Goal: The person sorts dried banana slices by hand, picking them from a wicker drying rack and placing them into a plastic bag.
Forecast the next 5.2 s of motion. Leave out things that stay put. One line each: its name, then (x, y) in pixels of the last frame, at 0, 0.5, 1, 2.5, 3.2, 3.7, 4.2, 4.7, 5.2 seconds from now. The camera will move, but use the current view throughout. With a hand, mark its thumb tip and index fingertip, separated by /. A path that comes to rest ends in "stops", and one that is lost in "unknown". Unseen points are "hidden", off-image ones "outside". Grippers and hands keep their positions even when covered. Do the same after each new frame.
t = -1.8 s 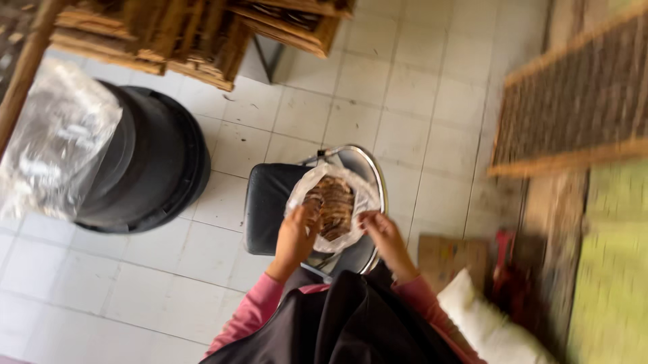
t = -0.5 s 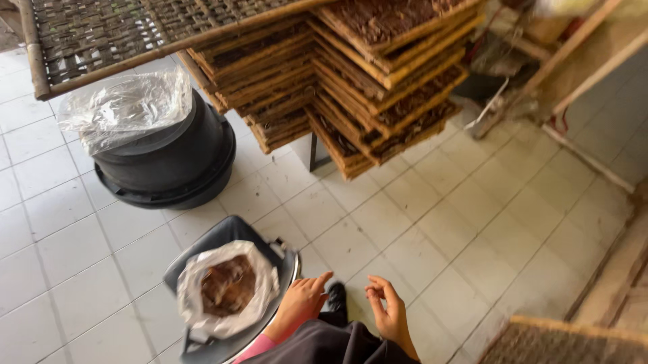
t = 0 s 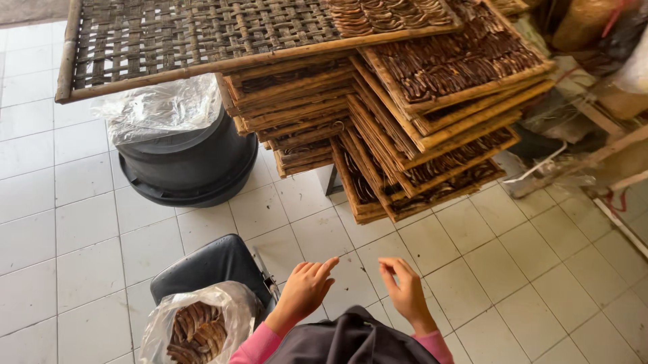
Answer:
left hand: (332, 281)/(335, 259) (306, 219)/(298, 199) (316, 76)/(309, 64) outside outside outside outside outside outside
right hand: (384, 267)/(383, 259) (381, 42)/(381, 36) (360, 8)/(358, 3) outside outside outside outside outside outside

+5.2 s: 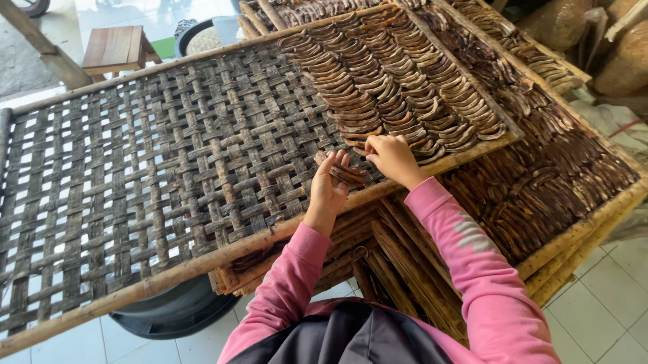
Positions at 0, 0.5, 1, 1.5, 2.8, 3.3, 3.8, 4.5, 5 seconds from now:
bunch of dried banana slices: (341, 171) (345, 170) (349, 173) (352, 163) (344, 163) (456, 209) outside outside outside
left hand: (330, 156)/(331, 152) (326, 155)/(331, 153) (331, 156)/(333, 155) (334, 150)/(343, 147) (338, 154)/(339, 148) (453, 206)/(459, 188) outside outside outside
right hand: (365, 157)/(368, 151) (359, 140)/(358, 134) (360, 149)/(360, 145) (369, 134)/(363, 128) (356, 138)/(358, 128) (463, 218)/(469, 204) outside outside outside

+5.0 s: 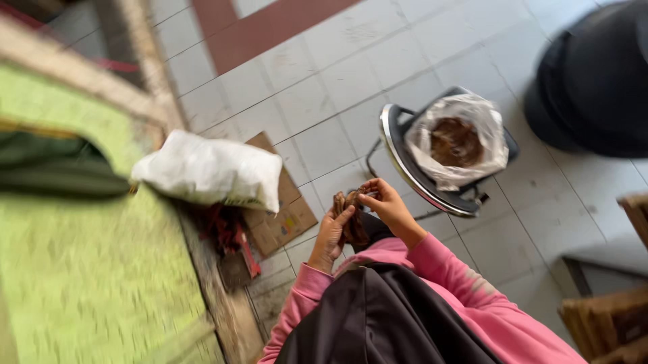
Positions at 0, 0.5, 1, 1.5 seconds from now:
bunch of dried banana slices: (350, 215) (389, 94) (527, 85) (534, 116)
single dried banana slice: hidden (420, 94) (489, 123) hidden
left hand: (352, 208)/(352, 199) (397, 100)/(401, 93) (518, 97)/(535, 86) (528, 126)/(539, 127)
right hand: (363, 197)/(363, 188) (436, 101)/(436, 95) (476, 121)/(489, 123) (494, 172)/(496, 177)

